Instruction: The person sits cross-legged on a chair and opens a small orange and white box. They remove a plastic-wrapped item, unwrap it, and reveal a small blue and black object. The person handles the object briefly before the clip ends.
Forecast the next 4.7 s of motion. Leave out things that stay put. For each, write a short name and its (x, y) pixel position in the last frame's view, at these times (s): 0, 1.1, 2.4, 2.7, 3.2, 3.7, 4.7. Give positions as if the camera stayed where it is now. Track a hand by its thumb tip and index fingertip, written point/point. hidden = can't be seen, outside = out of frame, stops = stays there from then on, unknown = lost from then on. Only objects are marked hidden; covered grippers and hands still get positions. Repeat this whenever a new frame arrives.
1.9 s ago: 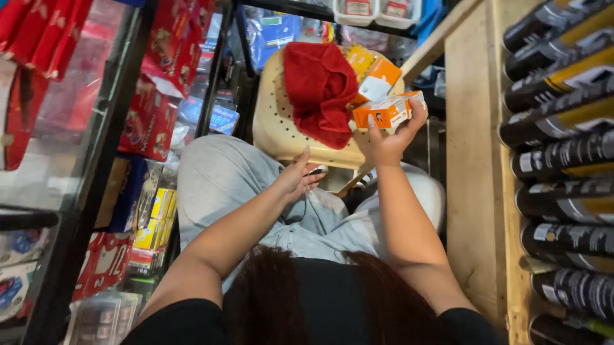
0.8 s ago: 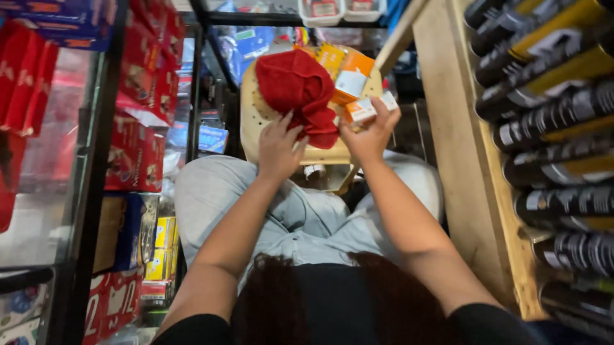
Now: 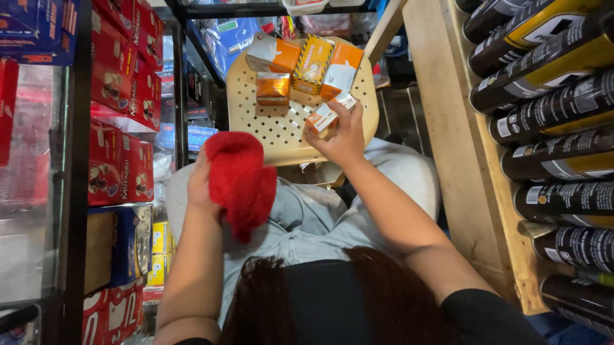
red cloth: (240, 180) (268, 178) (252, 176) (254, 175) (256, 173) (226, 199) (222, 211)
small orange and white box: (321, 118) (288, 98) stops
small orange and white box: (343, 102) (309, 91) (323, 82) (342, 59) (361, 62) (373, 58) (367, 61)
left hand: (216, 145)/(223, 132) (241, 163)/(249, 149) (223, 151)/(237, 143) (225, 150)/(240, 142) (228, 148)/(241, 138) (173, 182)/(180, 180) (265, 149)/(263, 125)
right hand: (304, 131)/(330, 104) (288, 117)/(305, 97) (320, 94)/(325, 68) (342, 79)/(351, 46) (351, 82)/(364, 58) (363, 79)/(380, 56) (364, 84)/(376, 55)

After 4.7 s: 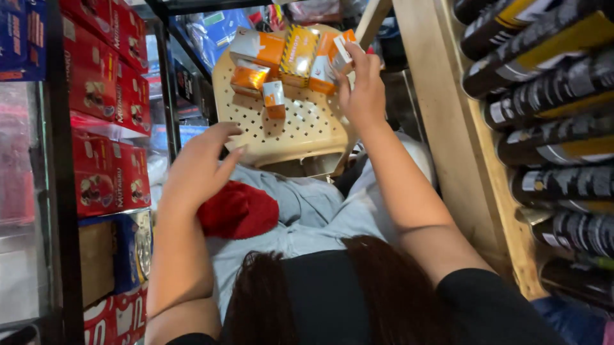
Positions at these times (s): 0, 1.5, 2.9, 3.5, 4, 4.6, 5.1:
small orange and white box: (341, 52) (321, 97) (313, 106) (309, 111) (303, 114) (297, 119) (300, 127)
left hand: (240, 153)/(236, 129) (321, 136)/(307, 100) (308, 115)/(298, 100) (294, 122)/(293, 105) (312, 135)/(291, 94) (299, 126)/(298, 97) (312, 141)/(292, 94)
right hand: (341, 76)/(348, 46) (314, 107)/(339, 86) (325, 124)/(336, 91) (332, 130)/(333, 90) (298, 129)/(307, 95) (302, 136)/(305, 85) (309, 141)/(304, 91)

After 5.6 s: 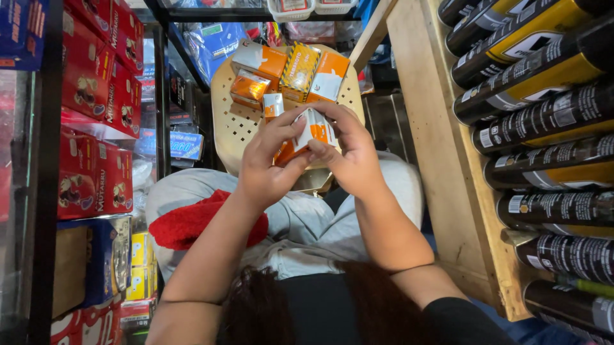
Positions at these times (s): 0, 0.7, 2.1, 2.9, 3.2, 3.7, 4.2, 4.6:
small orange and white box: (273, 105) (273, 105) (283, 107) (280, 62) (281, 57) (270, 58) stops
small orange and white box: (307, 135) (309, 138) (326, 71) (321, 74) (320, 73) (303, 102) (297, 119) (291, 128)
left hand: (317, 151)/(305, 122) (315, 161)/(303, 121) (289, 117)/(267, 82) (270, 75)/(285, 52) (269, 87)/(291, 49) (300, 123)/(298, 71) (299, 140)/(280, 96) (283, 121)/(283, 108)
right hand: (304, 145)/(309, 105) (305, 143)/(312, 102) (300, 135)/(324, 100) (311, 94)/(345, 71) (314, 92)/(339, 72) (302, 122)/(324, 82) (307, 140)/(323, 113) (289, 151)/(315, 115)

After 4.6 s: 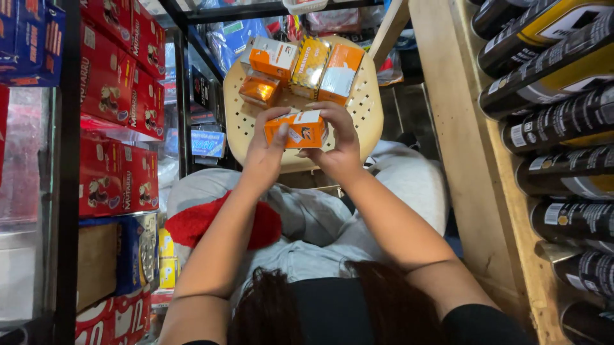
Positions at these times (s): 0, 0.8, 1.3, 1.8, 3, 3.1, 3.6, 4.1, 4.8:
small orange and white box: (296, 129) (287, 136) (296, 128) (301, 128) (299, 131) (299, 131) (302, 140) (302, 138) (302, 146)
left hand: (286, 123)/(289, 108) (299, 149)/(290, 118) (299, 142)/(303, 115) (304, 145)/(295, 105) (296, 146)/(299, 109) (298, 146)/(299, 110) (293, 157)/(303, 117) (297, 156)/(303, 113) (301, 163)/(304, 116)
right hand: (295, 154)/(320, 115) (311, 145)/(298, 107) (315, 129)/(305, 95) (308, 128)/(297, 112) (305, 136)/(295, 112) (305, 138)/(295, 113) (309, 142)/(301, 125) (308, 137)/(296, 117) (306, 148)/(295, 134)

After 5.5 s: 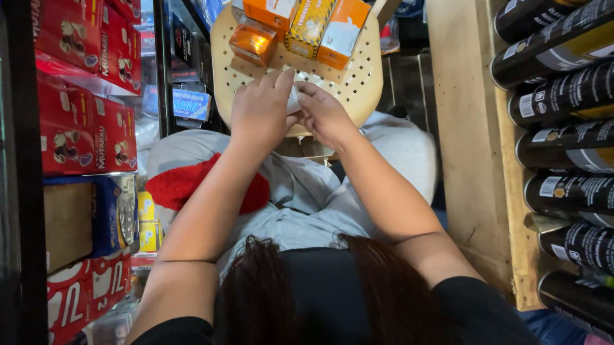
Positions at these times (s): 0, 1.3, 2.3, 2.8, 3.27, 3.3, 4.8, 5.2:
small orange and white box: (293, 100) (305, 98) (302, 90) (301, 82) (311, 79) (312, 79) (321, 85) (314, 86)
left hand: (292, 119)/(289, 72) (308, 107)/(303, 84) (297, 107)/(290, 64) (296, 100)/(281, 54) (306, 98)/(288, 48) (306, 97)/(289, 47) (315, 97)/(304, 45) (309, 99)/(300, 50)
right hand: (299, 96)/(289, 82) (303, 103)/(298, 77) (310, 88)/(299, 70) (314, 78)/(303, 73) (322, 70)/(312, 77) (324, 69)/(312, 76) (332, 69)/(317, 70) (324, 71)/(305, 83)

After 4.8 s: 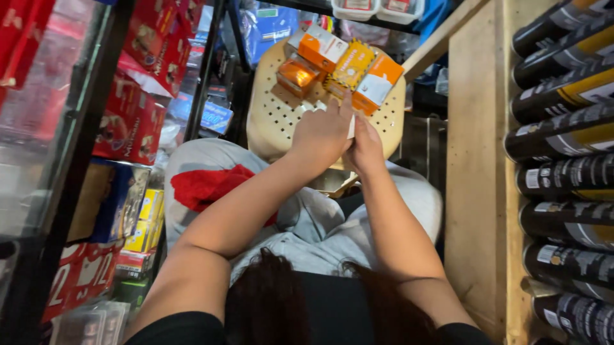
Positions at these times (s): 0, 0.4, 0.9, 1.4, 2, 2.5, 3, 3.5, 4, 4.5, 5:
small orange and white box: (350, 127) (342, 127) hidden hidden (353, 124) (354, 119) (354, 122) (348, 118) (345, 126) (340, 128) (336, 131)
left hand: (344, 136)/(344, 92) (336, 136)/(337, 95) (345, 116)/(342, 90) (333, 112)/(340, 91) (343, 127)/(341, 108) (346, 132)/(342, 103) (347, 137)/(351, 107) (345, 135)/(340, 107) (339, 140)/(332, 110) (337, 140)/(328, 117) (341, 144)/(347, 100)
right hand: (362, 116)/(349, 114) (353, 116)/(334, 122) (348, 108)/(322, 111) (358, 106)/(329, 109) (356, 104)/(341, 117) (363, 109)/(355, 100) (370, 113)/(360, 102) (365, 113)/(349, 109) (354, 120)/(342, 117) (350, 118)/(334, 120) (339, 122)/(330, 114)

